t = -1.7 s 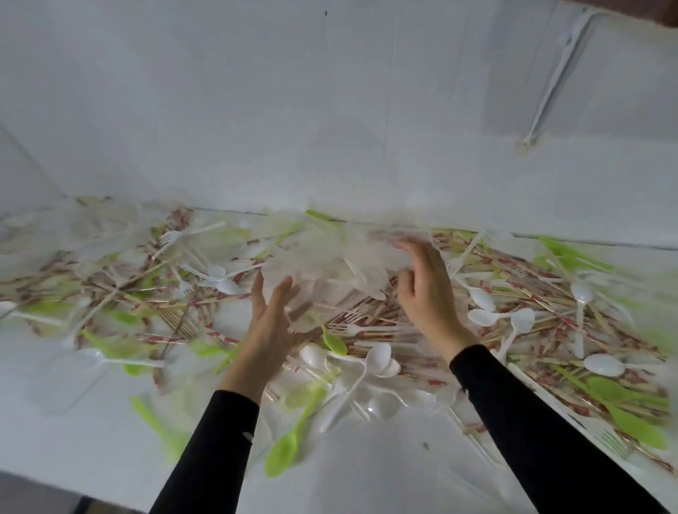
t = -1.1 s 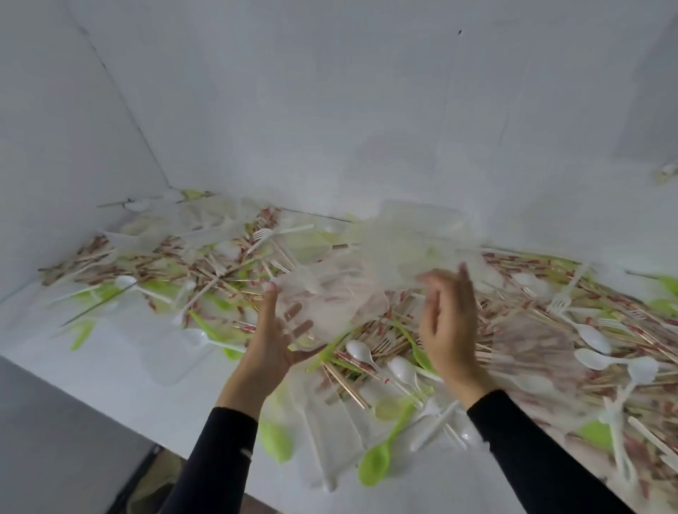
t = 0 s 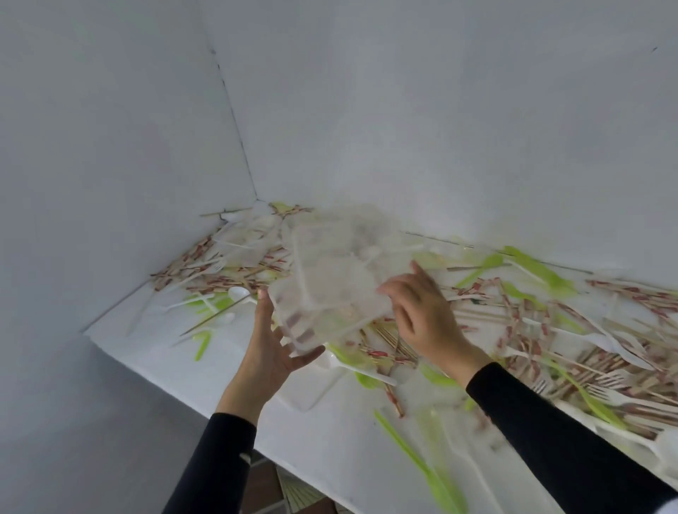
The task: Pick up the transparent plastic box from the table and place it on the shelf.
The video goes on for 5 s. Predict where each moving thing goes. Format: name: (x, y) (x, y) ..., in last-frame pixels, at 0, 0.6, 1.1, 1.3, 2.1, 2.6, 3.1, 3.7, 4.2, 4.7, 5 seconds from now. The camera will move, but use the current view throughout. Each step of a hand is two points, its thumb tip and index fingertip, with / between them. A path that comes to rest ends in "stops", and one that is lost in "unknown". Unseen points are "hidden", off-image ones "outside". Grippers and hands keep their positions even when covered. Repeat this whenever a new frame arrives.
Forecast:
stack of clear plastic boxes: (323, 304) (240, 307) (215, 297) (220, 293) (191, 303) (212, 278) (302, 271) (617, 349) outside outside outside
clear plastic box: hidden (305, 230) (308, 237) (274, 218) (245, 232) (303, 225) (390, 212) hidden hidden hidden hidden
left hand: (265, 290)/(290, 289) (207, 319)/(204, 309) (182, 309)/(180, 306) (181, 299)/(182, 301) (163, 321)/(154, 315) (185, 294)/(181, 287) (286, 285)/(261, 266) (591, 369)/(551, 322) outside outside outside
right hand: (399, 295)/(383, 288) (318, 265)/(311, 238) (328, 254)/(317, 243) (299, 243)/(290, 237) (257, 257)/(257, 259) (331, 252)/(329, 245) (433, 218)/(424, 234) outside/(671, 364) outside outside unknown

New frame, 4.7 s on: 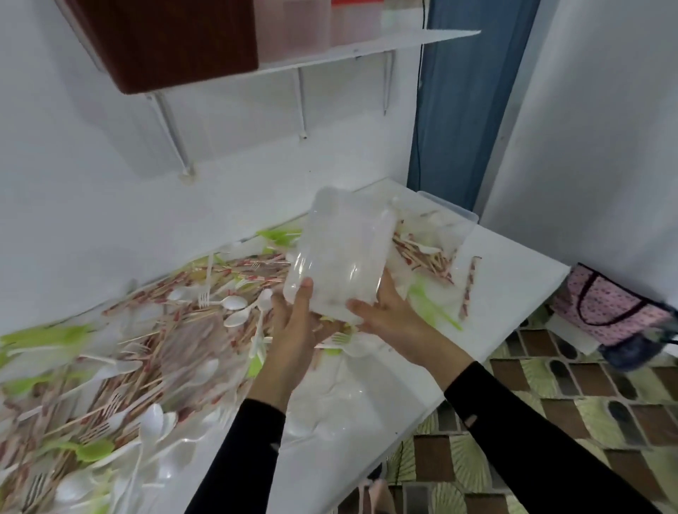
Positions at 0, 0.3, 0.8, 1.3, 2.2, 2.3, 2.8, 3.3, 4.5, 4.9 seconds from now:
stack of clear plastic boxes: (340, 254) (396, 234) (394, 259) (426, 219) (400, 169) (400, 167) (389, 181) (399, 173) (382, 186) (421, 163)
clear plastic box: hidden hidden (355, 235) (355, 235) (355, 235) (355, 235) (360, 246) (371, 220) hidden hidden
left hand: (308, 279)/(299, 274) (329, 246)/(344, 252) (343, 243)/(354, 251) (329, 234)/(327, 233) (348, 221)/(328, 209) (361, 230)/(339, 216) (350, 262)/(329, 251) (356, 232)/(369, 222) (387, 172)/(347, 171) (414, 176)/(401, 180)
right hand: (349, 295)/(364, 254) (427, 237)/(422, 234) (421, 259)/(421, 243) (446, 200)/(439, 210) (419, 158)/(414, 153) (417, 157)/(410, 156) (407, 179)/(396, 179) (405, 184)/(411, 182) (400, 165)/(392, 166) (438, 158)/(431, 156)

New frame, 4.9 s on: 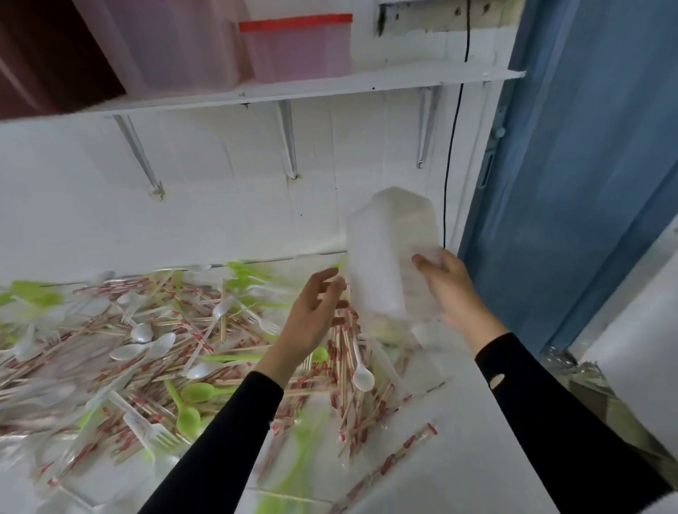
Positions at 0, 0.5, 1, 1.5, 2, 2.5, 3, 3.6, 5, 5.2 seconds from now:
stack of clear plastic boxes: (394, 254) (432, 298) (365, 273) (418, 227) (386, 221) (375, 247) (379, 243) stops
stack of clear plastic lids: hidden hidden hidden hidden (276, 280) (276, 280) (268, 278) (245, 269) outside outside
clear plastic lid: hidden hidden hidden (384, 284) (384, 284) (384, 284) (384, 284) (348, 279) hidden hidden
left hand: (339, 276)/(338, 272) (360, 290)/(358, 306) (357, 272)/(312, 239) (360, 284)/(356, 277) (375, 302)/(365, 279) (349, 298)/(342, 294) (294, 304)/(293, 295) (218, 274)/(216, 264) outside outside
right hand: (416, 256)/(412, 249) (446, 290)/(441, 289) (404, 261)/(419, 244) (433, 256)/(434, 246) (411, 228)/(413, 227) (403, 239)/(404, 242) (362, 266)/(366, 259) (367, 269)/(363, 268) (7, 452)/(14, 425) outside

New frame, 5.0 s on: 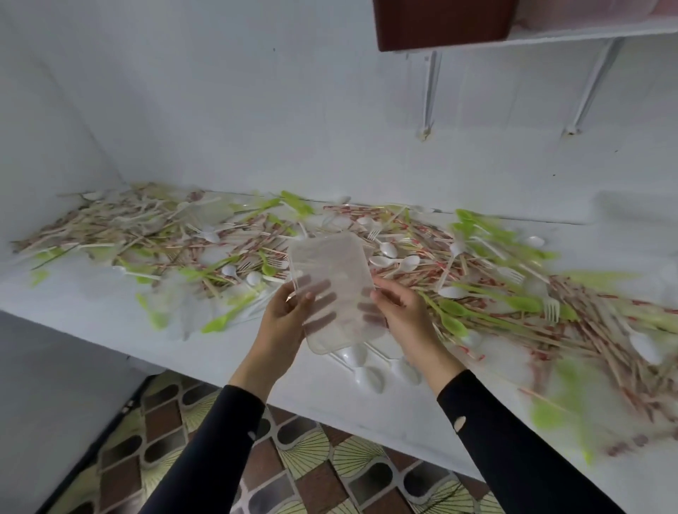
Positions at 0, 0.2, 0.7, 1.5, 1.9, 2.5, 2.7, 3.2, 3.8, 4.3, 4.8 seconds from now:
stack of clear plastic lids: (334, 291) (302, 304) (243, 283) (288, 227) (285, 222) (178, 226) (120, 223) (73, 228) (111, 233) (101, 237) (8, 250)
clear plastic lid: hidden (340, 259) (335, 256) (338, 218) hidden hidden hidden hidden hidden hidden hidden
clear plastic lid: hidden hidden (186, 306) (186, 306) (186, 306) (186, 306) (186, 306) (174, 297) (168, 245) hidden hidden
left hand: (310, 292)/(312, 282) (286, 298)/(288, 288) (228, 278)/(231, 270) (276, 222)/(283, 225) (286, 224)/(287, 221) (189, 232)/(187, 228) (131, 226)/(126, 221) (63, 224)/(73, 225) (105, 227)/(119, 229) (98, 225)/(116, 227) outside/(0, 252)
right hand: (376, 296)/(372, 281) (347, 303)/(343, 288) (347, 270)/(347, 271) (352, 216)/(359, 193) (314, 232)/(324, 214) (208, 231)/(209, 228) (162, 222)/(163, 225) (161, 287)/(164, 282) (180, 220)/(178, 220) (130, 214)/(132, 215) (71, 248)/(71, 245)

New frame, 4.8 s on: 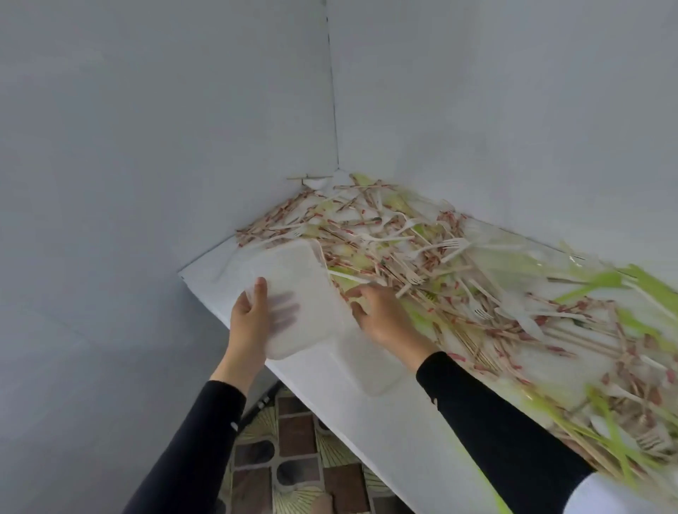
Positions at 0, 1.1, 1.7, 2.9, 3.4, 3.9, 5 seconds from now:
stack of clear plastic lids: (293, 298) (279, 262) (304, 244) (302, 245) (393, 267) (469, 291) (421, 257)
clear plastic lid: (371, 360) (370, 219) hidden hidden hidden hidden hidden
clear plastic lid: hidden hidden hidden (368, 280) (483, 206) hidden hidden
left hand: (263, 279)/(273, 286) (248, 237)/(264, 249) (282, 220)/(294, 234) (282, 228)/(284, 234) (376, 245)/(379, 245) (478, 252)/(481, 283) (408, 235)/(402, 245)
right hand: (353, 302)/(347, 291) (389, 230)/(386, 232) (288, 272)/(297, 275) (384, 272)/(379, 270) (515, 226)/(515, 220) (538, 304)/(518, 301) (608, 235)/(617, 231)

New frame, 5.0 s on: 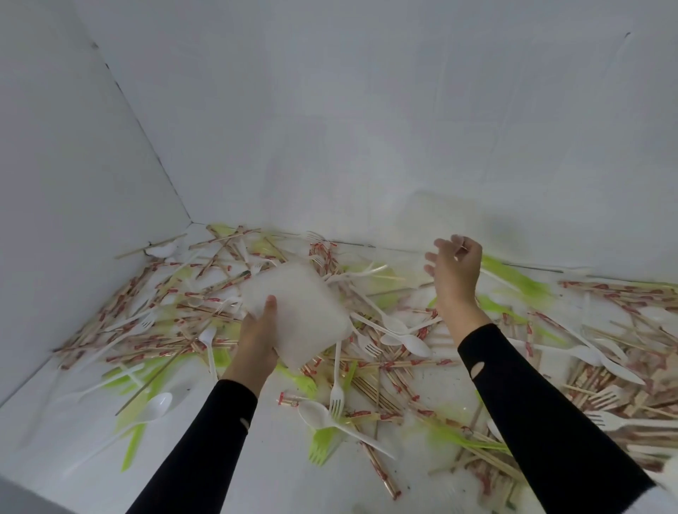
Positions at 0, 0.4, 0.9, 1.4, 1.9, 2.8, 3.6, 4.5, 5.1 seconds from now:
stack of clear plastic lids: (296, 313) (296, 318) (245, 337) (246, 318) (293, 308) (310, 315) (324, 300) (326, 252) (318, 304)
clear plastic lid: (440, 228) (331, 287) hidden hidden hidden hidden hidden hidden hidden
clear plastic lid: hidden (403, 276) (403, 276) (421, 258) (349, 294) hidden hidden hidden hidden
left hand: (272, 296)/(272, 305) (262, 292)/(271, 305) (229, 319)/(222, 318) (234, 307)/(233, 299) (284, 285)/(284, 279) (304, 284)/(304, 256) (314, 301)/(328, 254) (306, 285)/(311, 254) (303, 293)/(301, 240)
right hand: (448, 246)/(453, 240) (355, 313)/(364, 286) (370, 307)/(404, 301) (409, 296)/(449, 272) (357, 255)/(373, 236) (313, 307)/(346, 283) (329, 312)/(334, 267) (362, 287)/(419, 274) (329, 310)/(385, 270)

